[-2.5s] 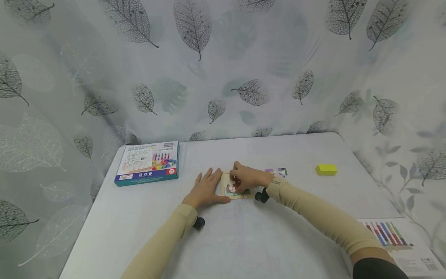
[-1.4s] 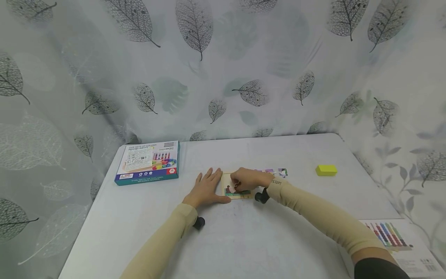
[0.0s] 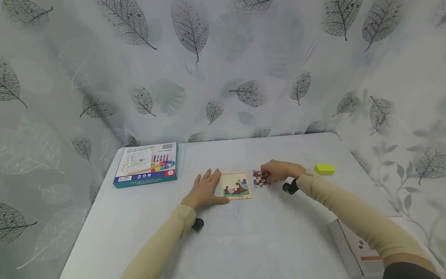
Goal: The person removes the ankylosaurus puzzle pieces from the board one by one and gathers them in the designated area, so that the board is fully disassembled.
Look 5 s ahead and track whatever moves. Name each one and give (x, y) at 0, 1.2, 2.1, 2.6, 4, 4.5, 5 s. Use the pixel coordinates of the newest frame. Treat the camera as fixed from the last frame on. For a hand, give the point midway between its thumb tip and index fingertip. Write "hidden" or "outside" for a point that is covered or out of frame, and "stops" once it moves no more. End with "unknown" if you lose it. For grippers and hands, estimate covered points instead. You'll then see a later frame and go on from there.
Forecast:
right hand: (268, 180) (273, 182) (268, 179) (249, 181) (239, 186) stops

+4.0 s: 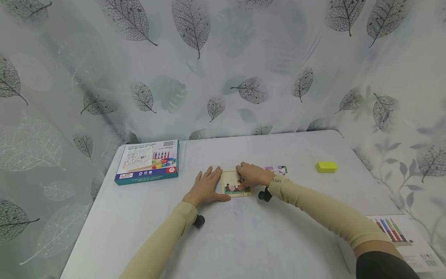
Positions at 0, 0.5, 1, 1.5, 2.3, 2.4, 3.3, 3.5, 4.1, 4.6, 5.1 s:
blue and brown edge puzzle piece: (242, 181) (242, 181) (242, 181) (243, 178) (270, 172) (275, 172) (283, 180) stops
right hand: (241, 184) (242, 185) (242, 187) (244, 183) (272, 176) (277, 177) (284, 179) (285, 179) (285, 179) (285, 178) (272, 175)

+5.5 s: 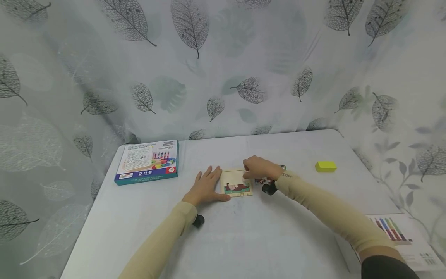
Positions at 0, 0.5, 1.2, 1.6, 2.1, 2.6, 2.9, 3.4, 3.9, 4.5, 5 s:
green corner puzzle piece with dinosaur head: (228, 188) (228, 188) (227, 188) (227, 188) (227, 188) (238, 185) (248, 182) (260, 192) stops
right hand: (248, 176) (230, 185) (230, 188) (231, 187) (231, 187) (241, 181) (251, 179) (261, 189) stops

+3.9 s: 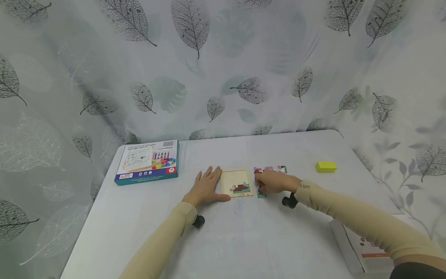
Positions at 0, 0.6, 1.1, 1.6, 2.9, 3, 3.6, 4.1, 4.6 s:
right hand: (261, 190) (261, 189) (262, 188) (259, 188) (235, 191) (235, 190) (236, 192) (238, 191) (243, 188)

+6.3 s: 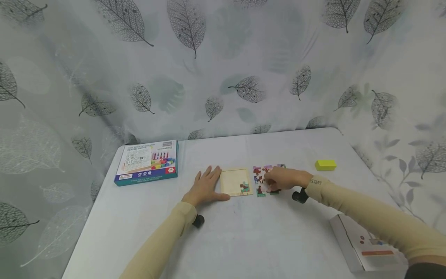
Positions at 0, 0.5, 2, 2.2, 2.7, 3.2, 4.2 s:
teal corner puzzle piece: (245, 187) (245, 187) (244, 187) (244, 186) (243, 187) (243, 186) (257, 183)
right hand: (271, 189) (274, 187) (241, 185) (242, 186) (245, 189) (245, 188) (259, 187)

